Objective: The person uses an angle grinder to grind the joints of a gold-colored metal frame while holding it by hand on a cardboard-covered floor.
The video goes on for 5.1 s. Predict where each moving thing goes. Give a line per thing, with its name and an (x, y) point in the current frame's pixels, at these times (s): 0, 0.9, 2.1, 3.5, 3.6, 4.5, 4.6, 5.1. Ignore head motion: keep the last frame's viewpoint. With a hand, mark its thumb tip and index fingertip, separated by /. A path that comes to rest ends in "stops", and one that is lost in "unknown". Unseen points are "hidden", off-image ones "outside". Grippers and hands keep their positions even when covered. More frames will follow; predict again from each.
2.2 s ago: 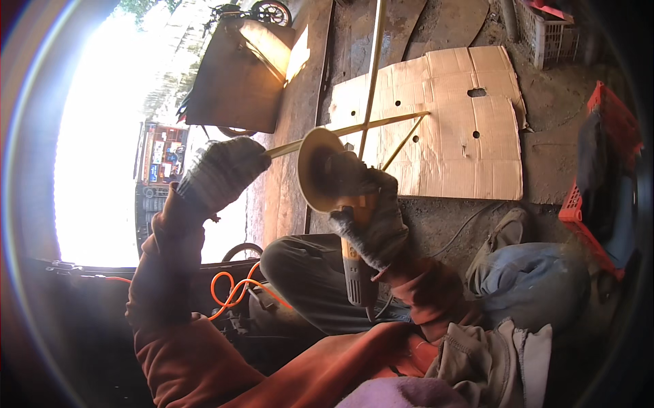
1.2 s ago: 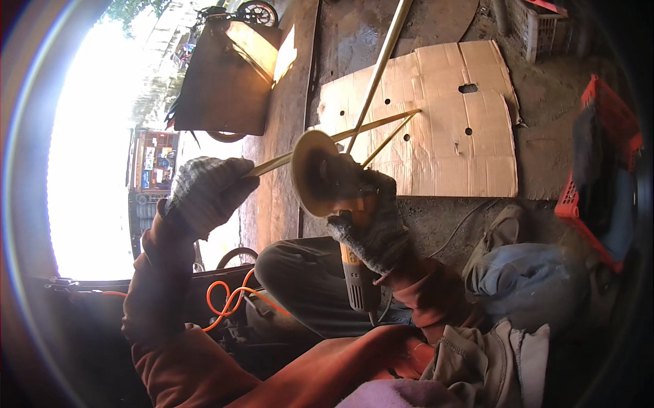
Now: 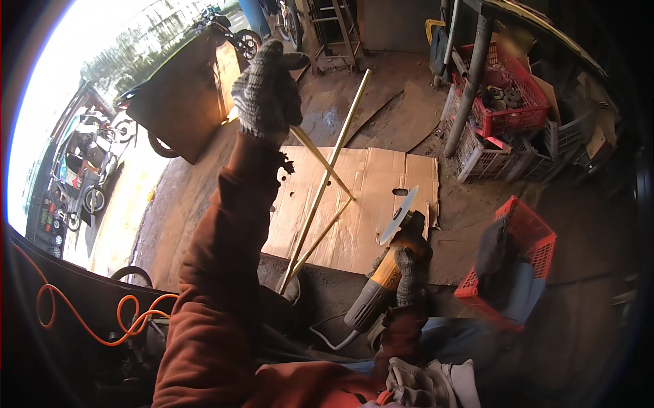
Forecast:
gold metal tube frame: (329, 169) (336, 198) (294, 174) (297, 184) (297, 186) (303, 187) (303, 189) (303, 184)
orange and gray angle grinder: (388, 270) (398, 274) (322, 259) (286, 243) (284, 242) (284, 245) stops
left hand: (265, 45)/(302, 62) (378, 147)/(371, 149) (174, 98)/(204, 107) (160, 144)/(180, 151) (162, 145)/(180, 155) (156, 155)/(193, 150) (155, 158)/(190, 154) (169, 146)/(190, 162)
right hand: (398, 250)/(415, 237) (409, 266)/(417, 257) (307, 263)/(332, 233) (274, 242)/(298, 220) (269, 242)/(295, 217) (270, 245)/(290, 222) (271, 242)/(293, 220) (269, 244)/(296, 217)

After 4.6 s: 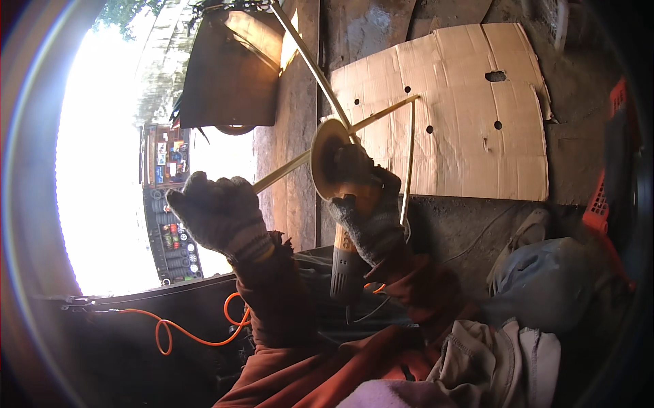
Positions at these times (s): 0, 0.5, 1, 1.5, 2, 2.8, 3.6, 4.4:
gold metal tube frame: (352, 130) (342, 127) (341, 128) (335, 130) (314, 128) (336, 128) (311, 125) (331, 141)
orange and gray angle grinder: (354, 206) (352, 213) (342, 219) (349, 219) (352, 219) (345, 229) (539, 224) (413, 186)
left hand: (171, 200)/(190, 179) (172, 184)/(193, 188) (170, 184)/(189, 184) (179, 197)/(198, 188) (166, 177)/(183, 163) (174, 220)/(210, 196) (184, 130)/(213, 110) (202, 140)/(195, 137)
right hand: (339, 209)/(354, 173) (335, 213)/(355, 171) (326, 221)/(339, 176) (332, 219)/(342, 177) (342, 222)/(362, 178) (333, 236)/(353, 184) (559, 202)/(541, 173) (398, 190)/(425, 157)

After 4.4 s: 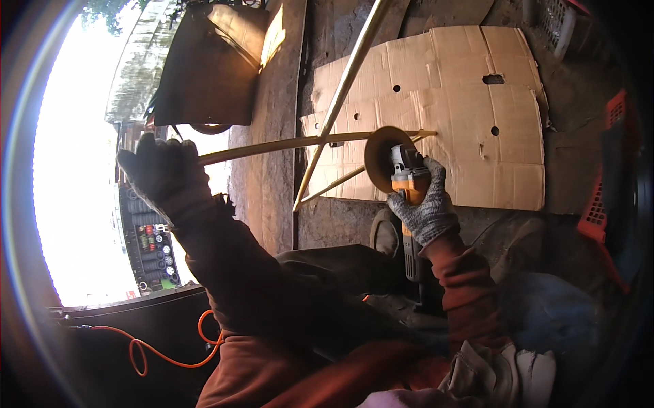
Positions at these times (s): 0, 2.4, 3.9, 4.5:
gold metal tube frame: (322, 140) (312, 134) (302, 147) (303, 147)
left hand: (171, 133)/(164, 130) (138, 135)/(136, 152) (134, 148)/(147, 161) (169, 147)/(165, 164)
right hand: (394, 198)/(425, 162) (387, 194)/(418, 163) (393, 197)/(421, 168) (381, 198)/(408, 167)

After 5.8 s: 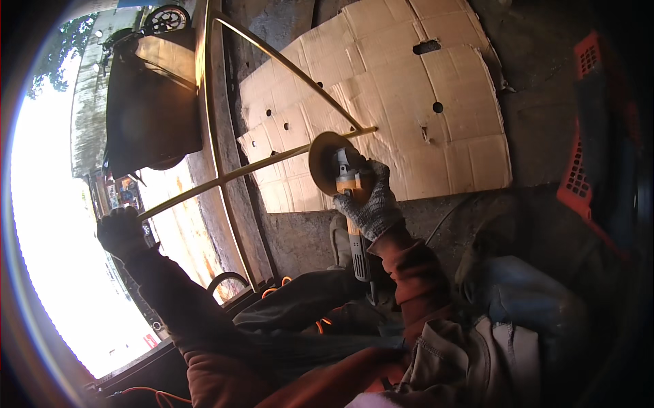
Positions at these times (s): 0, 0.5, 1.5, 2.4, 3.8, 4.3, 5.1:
orange and gray angle grinder: (353, 194) (372, 187) (387, 191) (365, 197) (364, 197) (380, 191) (351, 202)
left hand: (125, 215)/(126, 219) (105, 212)/(106, 224) unknown
right hand: (339, 198)/(364, 166) (356, 189)/(383, 163) (372, 189)/(395, 159) (349, 199)/(373, 163) (346, 203)/(370, 167) (365, 192)/(388, 164) (336, 211)/(355, 171)

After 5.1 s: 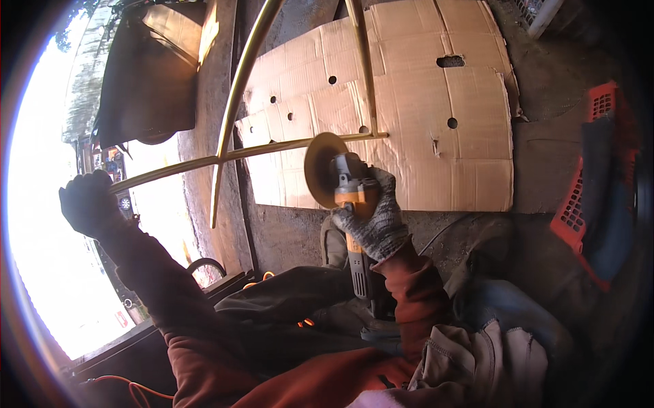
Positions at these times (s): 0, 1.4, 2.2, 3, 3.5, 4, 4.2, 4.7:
gold metal tube frame: (220, 158) (239, 165) (243, 175) (239, 179) (233, 175) stops
orange and gray angle grinder: (355, 206) (361, 210) (329, 231) (340, 220) (317, 231) (309, 235) (367, 203) (356, 204)
left hand: (85, 179)/(90, 189) (85, 202)/(92, 212) (88, 224)/(95, 237) (84, 231)/(94, 241) (89, 220)/(97, 231) (88, 217)/(96, 230) (98, 208)/(100, 222) (101, 217)/(104, 231)
right hand: (338, 213)/(363, 175) (339, 212)/(371, 169) (315, 235)/(338, 181) (323, 224)/(348, 175) (303, 239)/(327, 189) (295, 246)/(317, 194) (351, 204)/(378, 175) (340, 207)/(369, 172)

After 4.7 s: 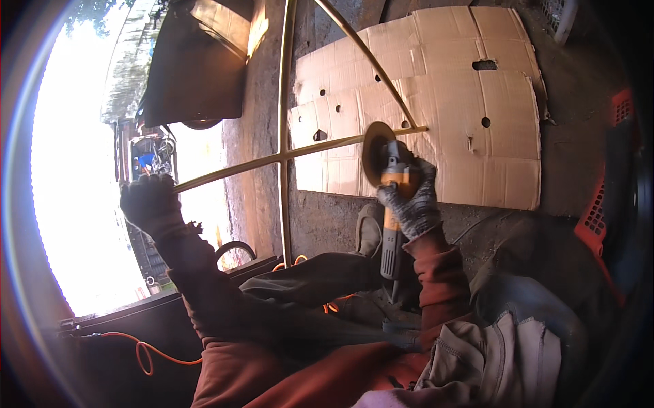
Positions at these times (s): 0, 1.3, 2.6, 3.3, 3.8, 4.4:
orange and gray angle grinder: (396, 189) (400, 189) (357, 208) (346, 218) (375, 198) (362, 201)
right hand: (382, 190)/(411, 161) (384, 188)/(413, 163) (344, 211)/(367, 169) (340, 214)/(358, 171) (356, 200)/(385, 160) (344, 199)/(367, 158)

